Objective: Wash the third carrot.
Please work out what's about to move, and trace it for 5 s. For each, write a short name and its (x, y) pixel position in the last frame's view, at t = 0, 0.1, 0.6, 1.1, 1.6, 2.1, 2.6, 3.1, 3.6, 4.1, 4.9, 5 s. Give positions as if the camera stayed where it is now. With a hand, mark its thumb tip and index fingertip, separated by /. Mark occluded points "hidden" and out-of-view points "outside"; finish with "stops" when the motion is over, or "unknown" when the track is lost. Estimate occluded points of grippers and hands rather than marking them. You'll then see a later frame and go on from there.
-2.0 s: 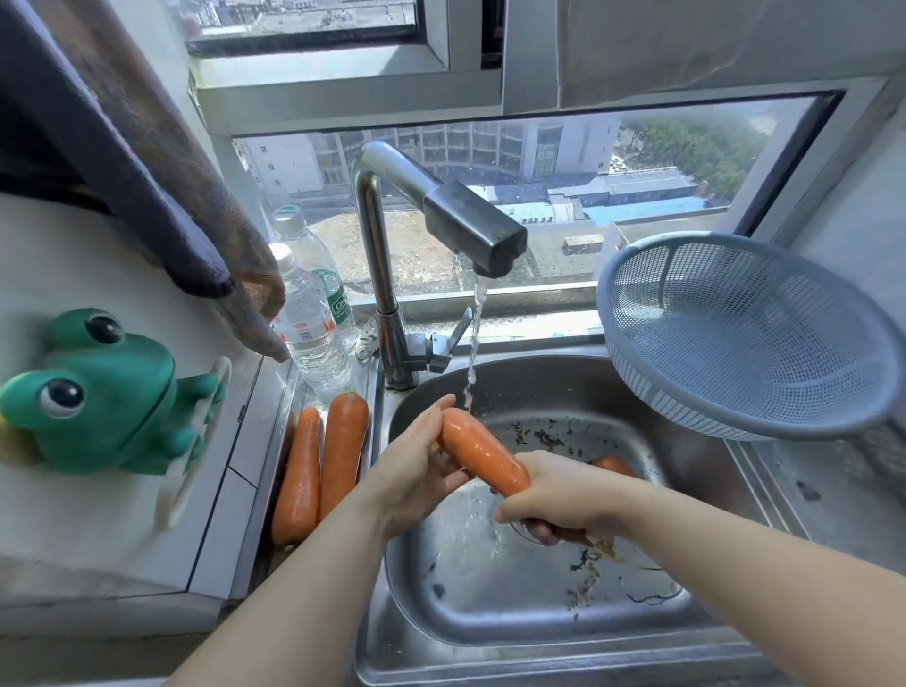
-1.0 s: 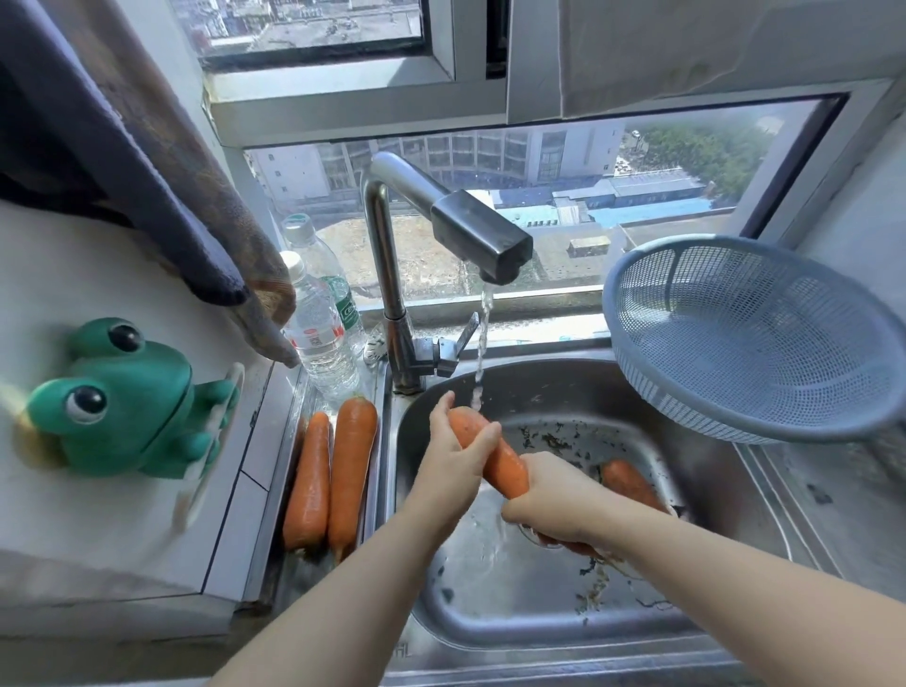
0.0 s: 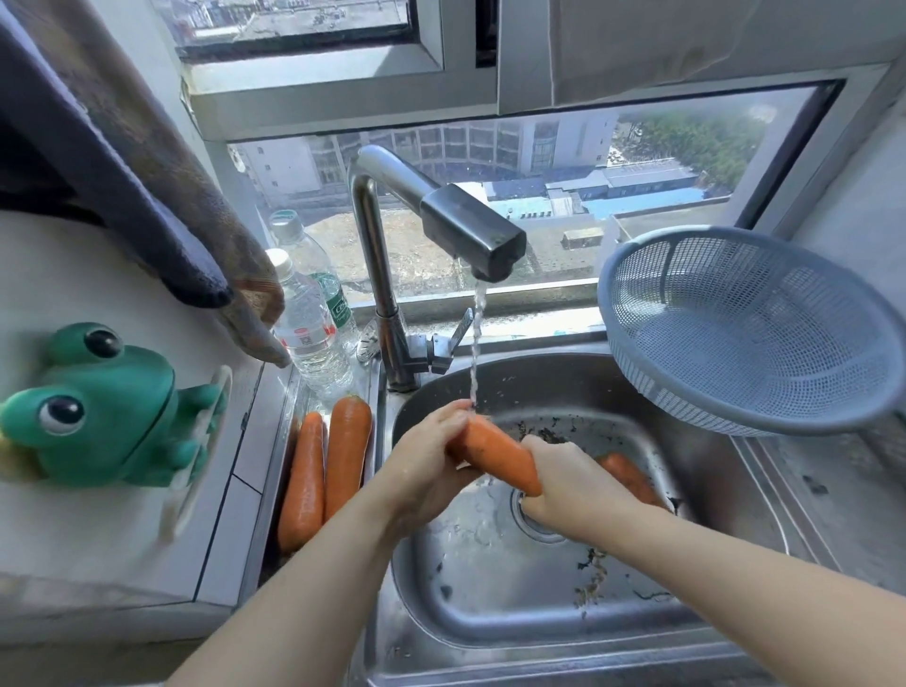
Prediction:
orange carrot: (515, 465) (510, 471) (509, 508) (499, 489) (493, 483) (506, 487) (497, 486) (506, 491) (497, 492) (508, 495) (504, 481) (499, 478)
left hand: (468, 411)/(479, 401) (466, 409)/(476, 414) (484, 445)/(483, 439) (464, 422)/(469, 409) (456, 415)/(465, 410) (477, 423)/(475, 422) (458, 417)/(469, 419) (481, 443)/(461, 406) (482, 448)/(460, 407) (486, 444)/(467, 414) (491, 459)/(461, 411) (494, 446)/(464, 408)
right hand: (529, 491)/(525, 474) (526, 487)/(523, 471) (507, 554)/(514, 536) (490, 532)/(497, 517) (483, 524)/(489, 515) (502, 528)/(506, 516) (495, 525)/(499, 517) (504, 530)/(505, 518) (500, 530)/(503, 526) (512, 534)/(513, 523) (490, 518)/(486, 508) (491, 517)/(490, 512)

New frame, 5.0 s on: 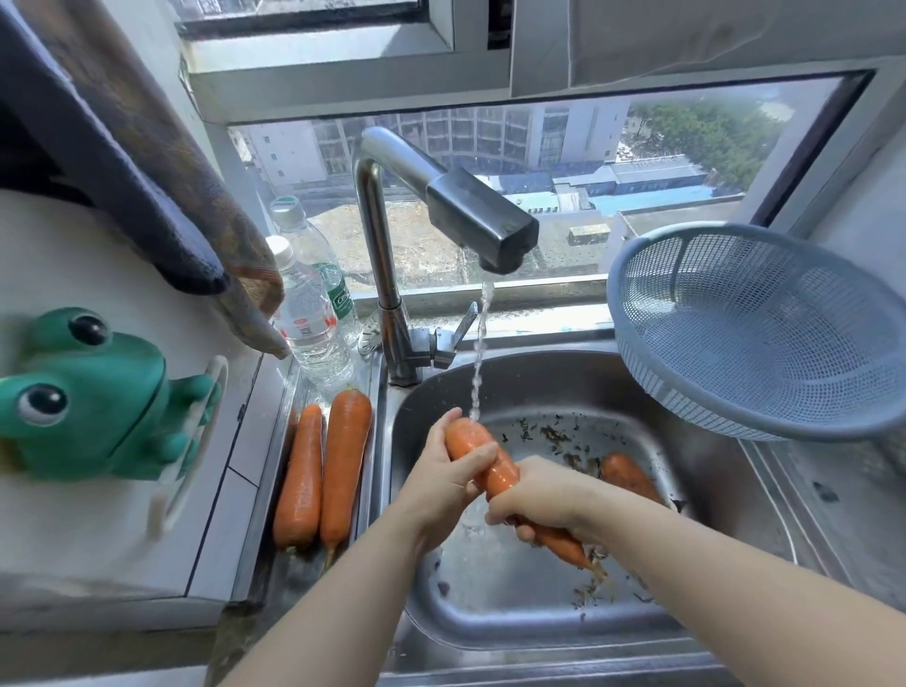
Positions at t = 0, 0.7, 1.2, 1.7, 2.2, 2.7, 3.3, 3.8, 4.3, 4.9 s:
orange carrot: (501, 477) (486, 471) (476, 459) (483, 465) (488, 472) (479, 468) (492, 457) (486, 441) (490, 441) (495, 445)
left hand: (496, 445)/(466, 404) (480, 413)/(461, 393) (476, 429)/(440, 384) (478, 453)/(452, 382) (469, 411)/(469, 406) (461, 414)/(457, 403) (479, 431)/(466, 388) (473, 414)/(455, 371) (478, 399)/(456, 372) (476, 427)/(455, 372)
right hand: (492, 517)/(491, 511) (485, 508)/(487, 499) (466, 499)/(464, 488) (473, 503)/(469, 485) (475, 512)/(483, 504) (463, 510)/(467, 498) (478, 501)/(479, 485) (475, 486)/(479, 474) (484, 483)/(489, 474) (490, 485)/(494, 475)

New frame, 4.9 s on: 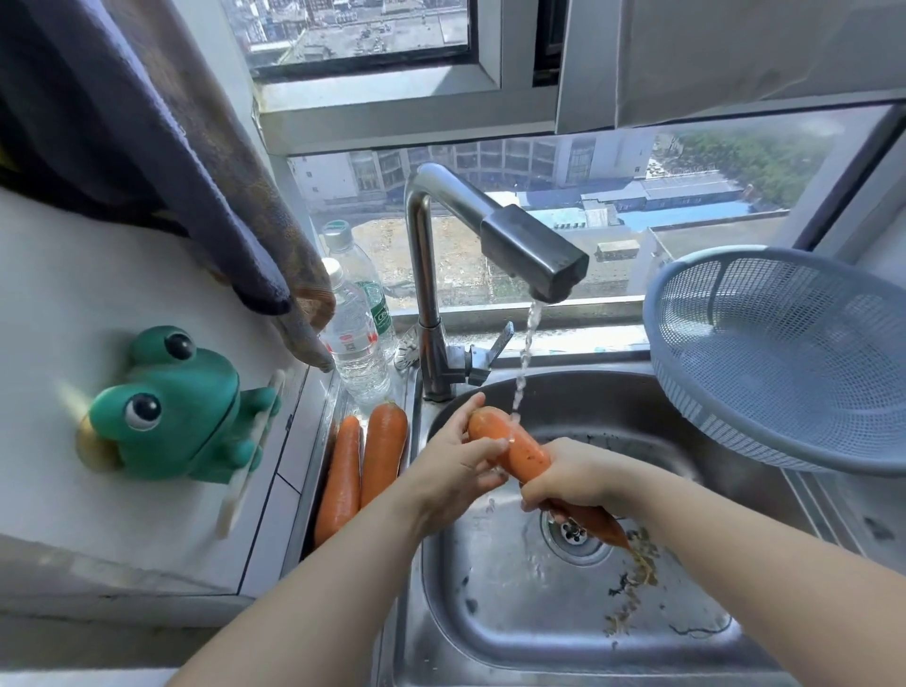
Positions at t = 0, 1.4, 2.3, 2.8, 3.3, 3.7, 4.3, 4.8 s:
left hand: (512, 445)/(492, 390) (504, 405)/(492, 385) (493, 387)/(495, 368) (493, 379)/(505, 395) (544, 440)/(501, 372) (468, 373)/(493, 368) (477, 380)/(493, 366) (488, 376)/(505, 358)
right hand: (525, 503)/(529, 493) (511, 498)/(517, 492) (502, 399)/(497, 470) (502, 497)/(510, 476) (510, 488)/(510, 477) (487, 419)/(499, 452) (491, 422)/(493, 447) (499, 410)/(474, 436)

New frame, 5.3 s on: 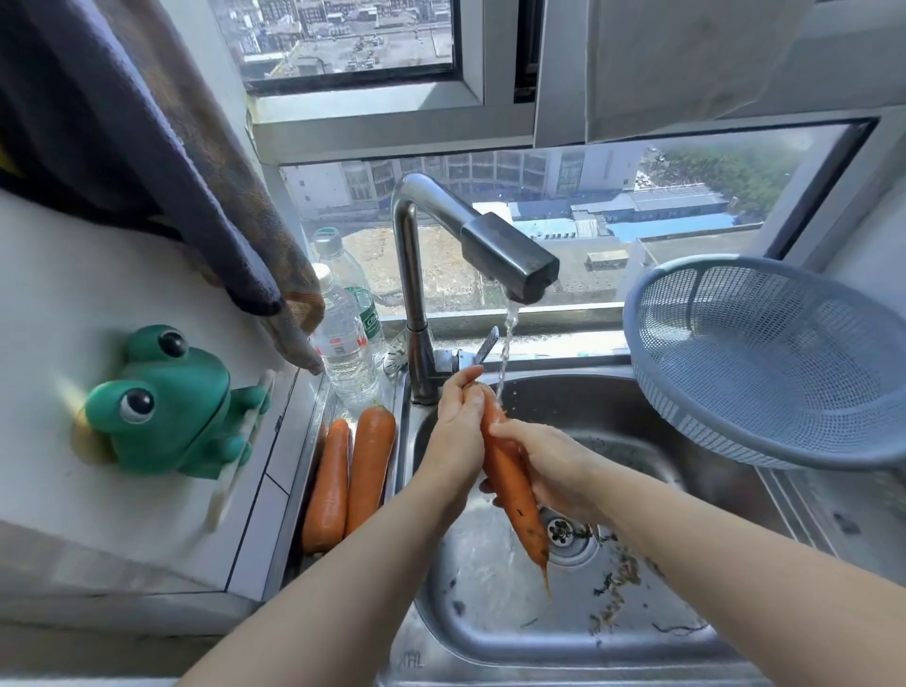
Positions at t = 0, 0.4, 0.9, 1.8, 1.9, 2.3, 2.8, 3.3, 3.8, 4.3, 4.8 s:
orange carrot: (508, 476) (506, 483) (512, 484) (522, 471) (532, 475) (510, 473) (508, 465) (533, 473) (529, 423) (528, 449) (514, 457)
left hand: (472, 380)/(488, 363) (464, 389)/(482, 370) (469, 394)/(481, 373) (494, 413)/(497, 395) (519, 441)/(499, 398) (478, 407)/(494, 414) (481, 405)/(485, 397) (503, 438)/(514, 411) (528, 438)/(491, 378) (478, 392)/(507, 398) (490, 405)/(492, 393)
right hand: (485, 429)/(464, 447) (485, 435)/(464, 459) (494, 440)/(468, 469) (503, 499)/(501, 498) (512, 507)/(513, 503) (506, 492)/(506, 464) (512, 482)/(513, 462) (521, 518)/(528, 501) (534, 431)/(528, 410) (511, 486)/(518, 468) (514, 486)/(518, 472)

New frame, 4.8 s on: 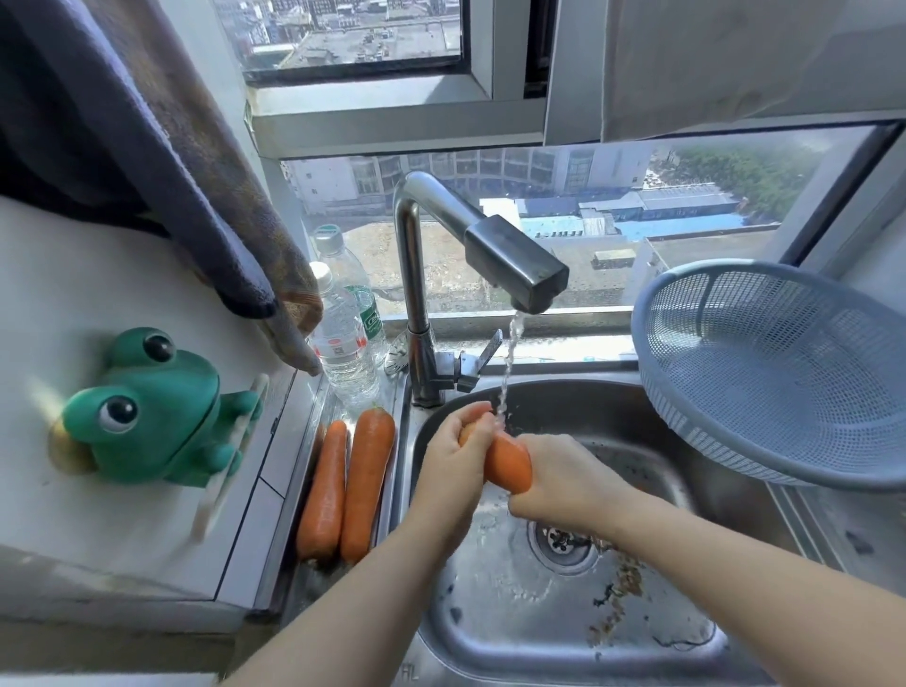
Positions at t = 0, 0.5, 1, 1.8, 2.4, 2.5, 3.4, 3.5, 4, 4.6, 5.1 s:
orange carrot: (515, 467) (519, 466) (533, 467) (540, 464) (524, 455) (526, 459) (521, 458) (516, 459) (523, 456) (527, 472) (522, 454)
left hand: (492, 412)/(494, 400) (509, 420)/(498, 400) (467, 390)/(470, 387) (523, 429)/(495, 376) (523, 434)/(478, 372) (519, 439)/(478, 368) (513, 421)/(474, 376) (497, 403)/(462, 380) (466, 380)/(480, 389) (521, 462)/(506, 421) (469, 406)/(494, 406)
right hand: (515, 497)/(519, 483) (518, 496)/(528, 483) (522, 515)/(536, 500) (531, 511)/(539, 496) (517, 498)/(523, 490) (517, 502)/(526, 492) (520, 499)/(528, 489) (519, 490)/(526, 484) (490, 495)/(515, 485) (520, 423)/(531, 488) (481, 470)/(525, 465)

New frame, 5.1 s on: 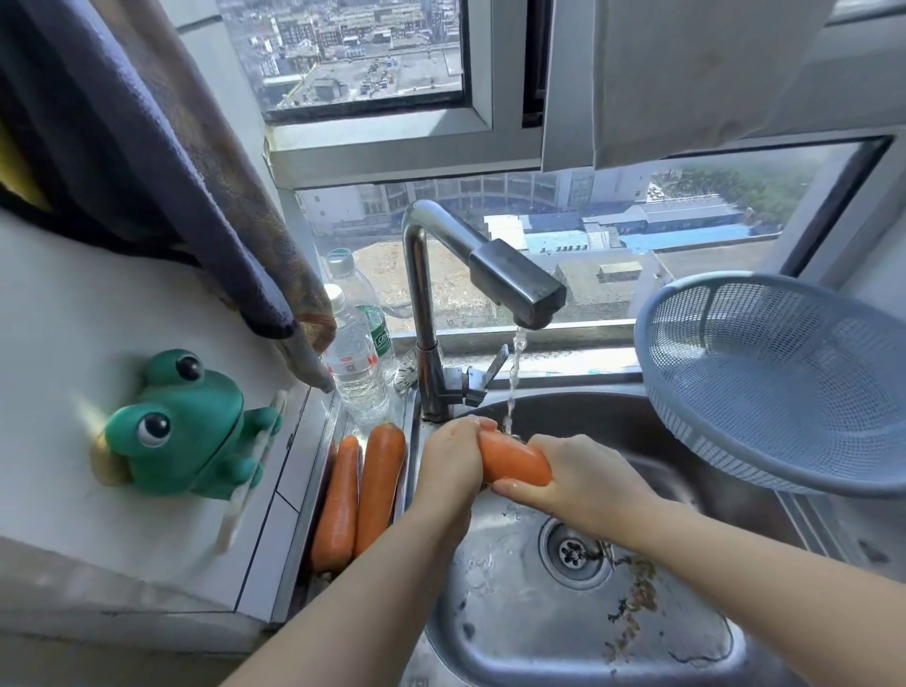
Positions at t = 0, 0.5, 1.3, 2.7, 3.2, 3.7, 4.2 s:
orange carrot: (529, 465) (527, 466) (512, 484) (496, 526) (492, 513) (490, 496) (494, 517)
left hand: (477, 419)/(501, 419) (496, 439)/(511, 427) (516, 453)/(547, 502) (503, 496)/(504, 517) (515, 490)/(504, 500) (503, 486)/(494, 481) (509, 537)/(487, 505)
right hand: (489, 480)/(532, 476) (522, 417)/(554, 467) (518, 417)/(505, 418) (485, 438)/(468, 441) (495, 456)/(485, 427) (482, 450)/(483, 429) (496, 450)/(490, 451)

